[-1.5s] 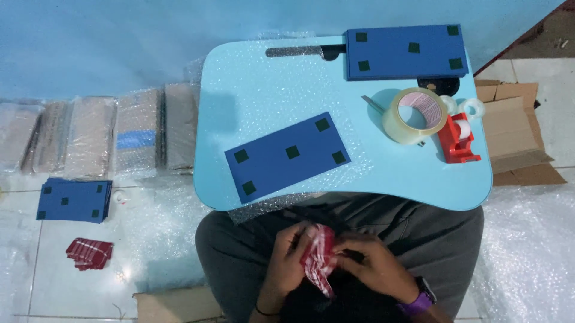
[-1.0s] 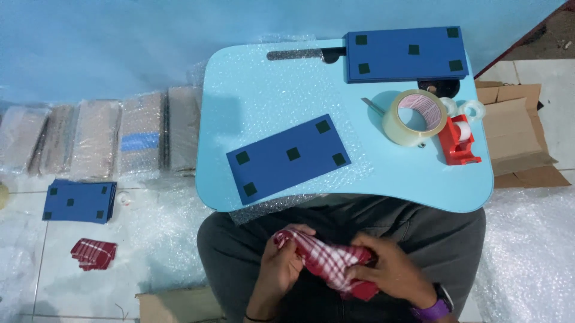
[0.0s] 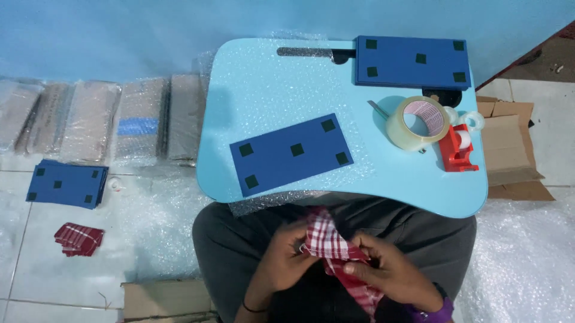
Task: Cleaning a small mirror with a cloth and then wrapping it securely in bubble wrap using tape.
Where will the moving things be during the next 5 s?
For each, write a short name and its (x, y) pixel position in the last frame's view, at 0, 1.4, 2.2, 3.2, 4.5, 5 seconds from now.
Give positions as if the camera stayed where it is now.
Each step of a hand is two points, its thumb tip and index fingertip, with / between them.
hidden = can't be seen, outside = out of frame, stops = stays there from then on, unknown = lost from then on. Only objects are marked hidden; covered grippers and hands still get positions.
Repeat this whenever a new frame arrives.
red plaid cloth: (336, 254) (354, 269) (350, 261) (339, 250) (345, 250) (344, 249)
left hand: (325, 254)/(328, 246) (352, 284)/(338, 245) (331, 267)/(327, 269) (294, 256)/(294, 210) (337, 276)/(331, 276) (325, 246)/(320, 231)
right hand: (347, 266)/(343, 259) (373, 234)/(369, 250) (381, 269)/(370, 254) (374, 247)/(379, 213) (374, 229)/(382, 206) (357, 242)/(359, 231)

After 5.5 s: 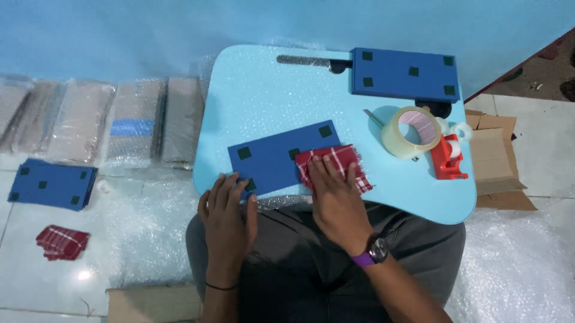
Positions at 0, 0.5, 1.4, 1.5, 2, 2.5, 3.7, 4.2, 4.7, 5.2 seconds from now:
red plaid cloth: (334, 166) (312, 168) (302, 163) (302, 164) (310, 149) (283, 155) (282, 133) (281, 138) (313, 127) (279, 138)
left hand: (254, 196)/(246, 181) (256, 190)/(249, 176) (259, 194)/(252, 179) (259, 193)/(253, 180) (258, 194)/(253, 180) (259, 193)/(242, 172) (261, 192)/(245, 169) (262, 190)/(251, 170) stops
right hand: (316, 197)/(311, 161) (294, 191)/(290, 171) (289, 190)/(279, 172) (295, 189)/(284, 174) (302, 177)/(291, 157) (276, 182)/(262, 166) (285, 152)/(269, 141) (277, 159)/(258, 147) (300, 144)/(291, 133) (265, 153)/(260, 147)

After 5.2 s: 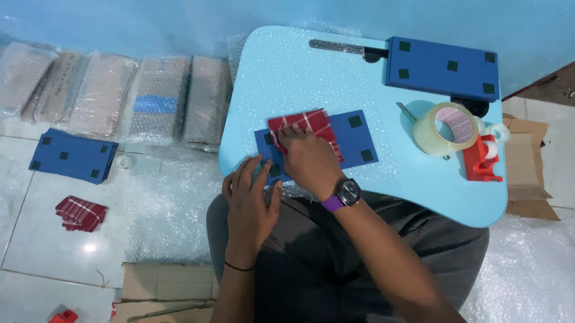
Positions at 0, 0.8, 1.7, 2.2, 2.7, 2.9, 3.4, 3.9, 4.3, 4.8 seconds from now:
red plaid cloth: (304, 131) (284, 128) (296, 161) (310, 166) (364, 157) (392, 160) (391, 164) (395, 168) (359, 176) (312, 179)
left hand: (282, 182)/(271, 162) (278, 182)/(259, 155) (256, 182)/(233, 156) (261, 183)/(243, 153) (261, 185)/(240, 156) (264, 188)/(244, 158) (266, 193)/(245, 165) (265, 196)/(253, 170) (265, 193)/(256, 169) (263, 189)/(254, 162)
right hand: (288, 146)/(282, 139) (272, 155)/(260, 139) (284, 186)/(271, 170) (300, 195)/(287, 177) (350, 181)/(341, 162) (379, 179)/(369, 157) (376, 192)/(372, 165) (378, 195)/(375, 168) (347, 202)/(340, 177) (298, 206)/(291, 185)

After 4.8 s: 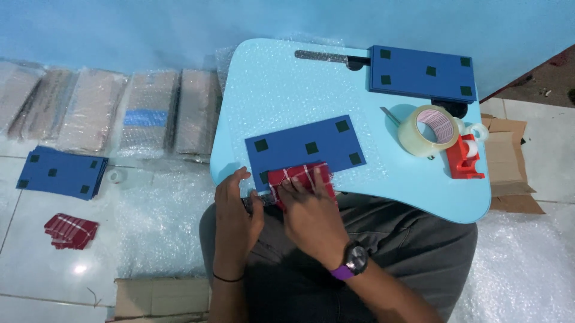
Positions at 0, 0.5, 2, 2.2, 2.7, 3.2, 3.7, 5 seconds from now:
red plaid cloth: (302, 182) (358, 168) (282, 161) (283, 167) (282, 165) (278, 161) (312, 143) (339, 108)
right hand: (289, 209)/(281, 190) (355, 193)/(346, 174) (274, 182)/(261, 167) (275, 194)/(260, 180) (270, 188)/(258, 174) (267, 184)/(257, 165) (303, 166)/(297, 147) (339, 124)/(330, 113)

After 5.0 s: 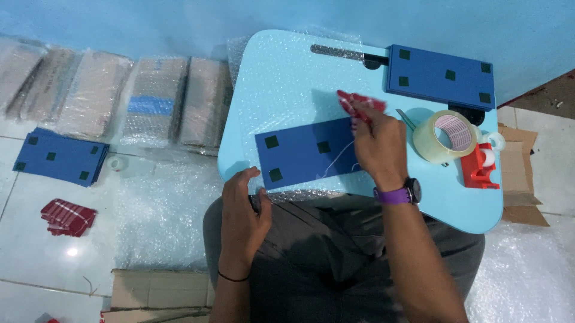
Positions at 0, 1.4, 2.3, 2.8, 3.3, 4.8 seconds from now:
red plaid cloth: (361, 108) (329, 129) (396, 195) (395, 296) stops
left hand: (261, 190)/(256, 167) (259, 189)/(256, 167) (263, 199)/(256, 175) (274, 207)/(275, 185) (267, 195)/(267, 188) (271, 193)/(267, 173)
right hand: (357, 124)/(348, 111) (319, 148)/(311, 138) (406, 198)/(380, 188) (367, 248)/(358, 229) (371, 185)/(366, 174) (383, 166)/(376, 159)

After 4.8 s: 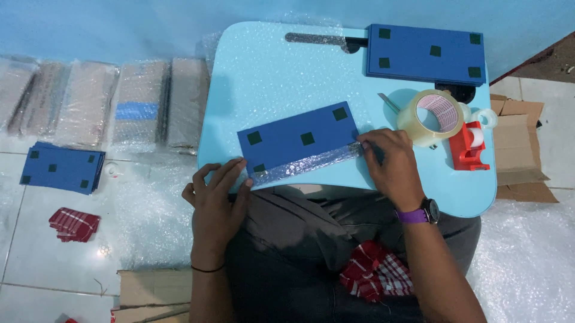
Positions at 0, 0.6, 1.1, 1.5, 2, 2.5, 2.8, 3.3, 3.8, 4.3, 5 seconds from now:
red plaid cloth: (373, 272) (373, 272) (373, 272) (373, 272) (377, 286) (393, 286) (443, 208) (470, 67) (478, 68) stops
red tape dispenser: (469, 147) (469, 147) (469, 147) (469, 147) (469, 147) (469, 147) (469, 147) (469, 147) (469, 147) (474, 159) (469, 201)
left hand: (251, 181)/(247, 161) (321, 200)/(313, 168) (311, 196)/(309, 165) (309, 197)/(305, 166) (316, 216)/(315, 181) (384, 230)/(387, 191) (435, 205)/(442, 182) (449, 68)/(463, 46) (468, 189)/(495, 125) (458, 178)/(492, 133) (451, 219)/(477, 171)
right hand: (365, 146)/(359, 140) (367, 145)/(354, 140) (320, 188)/(314, 171) (327, 193)/(323, 178) (359, 312)/(347, 302) (397, 276)/(381, 258) (460, 217)/(449, 208) (479, 80)/(478, 59) (501, 164)/(491, 169) (494, 158)/(479, 173) (488, 220)/(474, 236)

